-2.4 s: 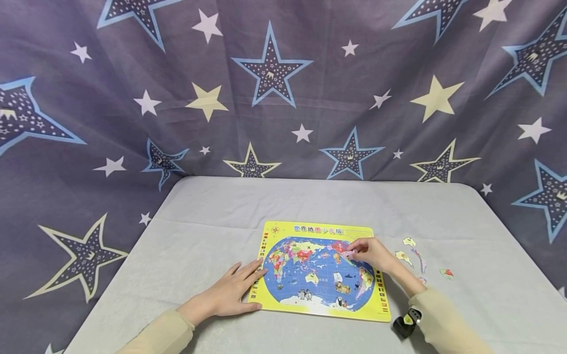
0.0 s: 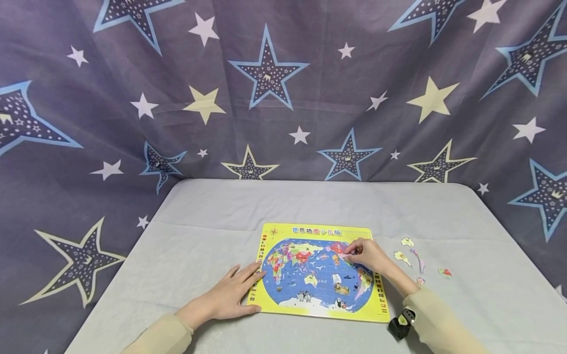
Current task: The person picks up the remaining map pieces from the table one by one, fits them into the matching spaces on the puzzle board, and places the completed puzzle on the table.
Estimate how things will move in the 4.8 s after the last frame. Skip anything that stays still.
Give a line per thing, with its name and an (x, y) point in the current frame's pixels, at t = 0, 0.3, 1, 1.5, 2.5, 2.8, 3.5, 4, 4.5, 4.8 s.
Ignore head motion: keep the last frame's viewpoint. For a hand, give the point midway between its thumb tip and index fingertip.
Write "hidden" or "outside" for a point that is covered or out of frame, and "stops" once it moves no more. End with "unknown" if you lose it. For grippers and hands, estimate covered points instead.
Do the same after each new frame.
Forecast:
right hand: (339, 255) (339, 255) (339, 255) (340, 253) (366, 255) (372, 260) (383, 270) stops

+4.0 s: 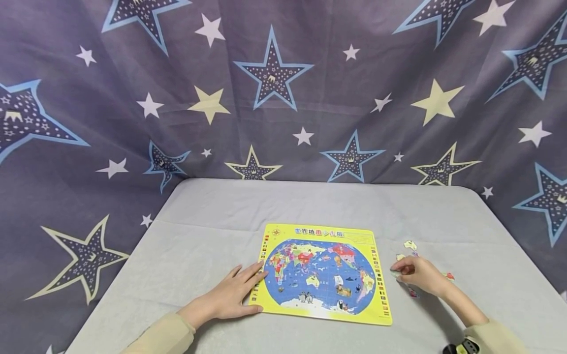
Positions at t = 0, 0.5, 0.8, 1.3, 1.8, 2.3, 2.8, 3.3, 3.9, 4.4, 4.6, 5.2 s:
small green map puzzle piece: hidden hidden (395, 274) (395, 274) (394, 274) (394, 274) (394, 274) (390, 272) (375, 268) (368, 266) (363, 266) (355, 263)
right hand: (386, 273) (387, 274) (386, 275) (387, 275) (387, 275) (386, 276) (386, 274) (382, 272) (368, 266) (360, 263) (357, 263) (349, 260)

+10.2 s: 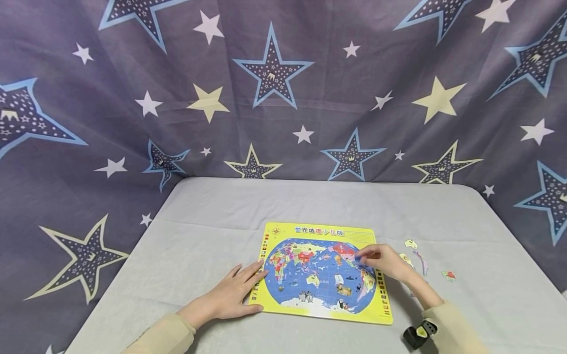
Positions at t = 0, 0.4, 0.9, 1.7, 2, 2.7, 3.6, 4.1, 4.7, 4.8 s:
right hand: (352, 257) (365, 256) (382, 257) (410, 262) (420, 263) (430, 268) (439, 273) stops

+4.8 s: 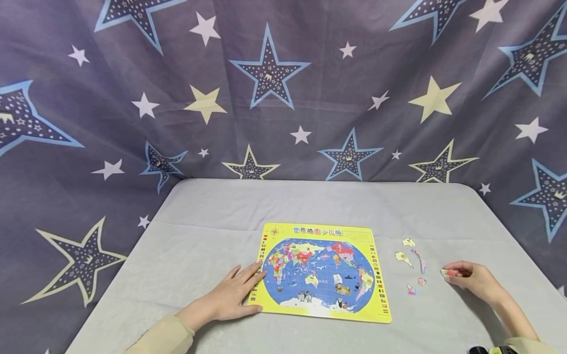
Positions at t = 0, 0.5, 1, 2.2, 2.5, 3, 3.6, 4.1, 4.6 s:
red and green map puzzle piece: (447, 272) (447, 272) (445, 271) (412, 259) (401, 257) (384, 254) (357, 255) (339, 256) (324, 259)
right hand: (437, 273) (437, 273) (435, 272) (405, 258) (394, 256) (376, 254) (351, 254) (335, 256) (319, 259)

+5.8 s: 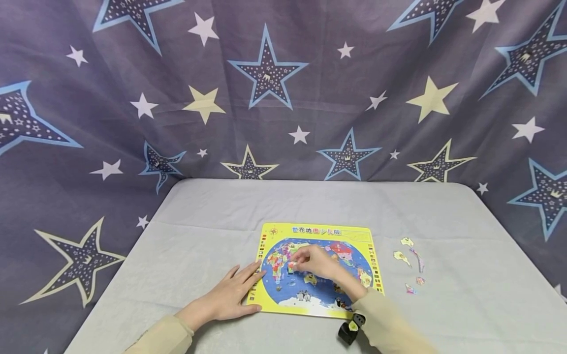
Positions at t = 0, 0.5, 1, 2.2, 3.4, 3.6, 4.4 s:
red and green map puzzle piece: (291, 265) (282, 267) (279, 267) stops
right hand: (287, 264) (278, 265) (273, 266) stops

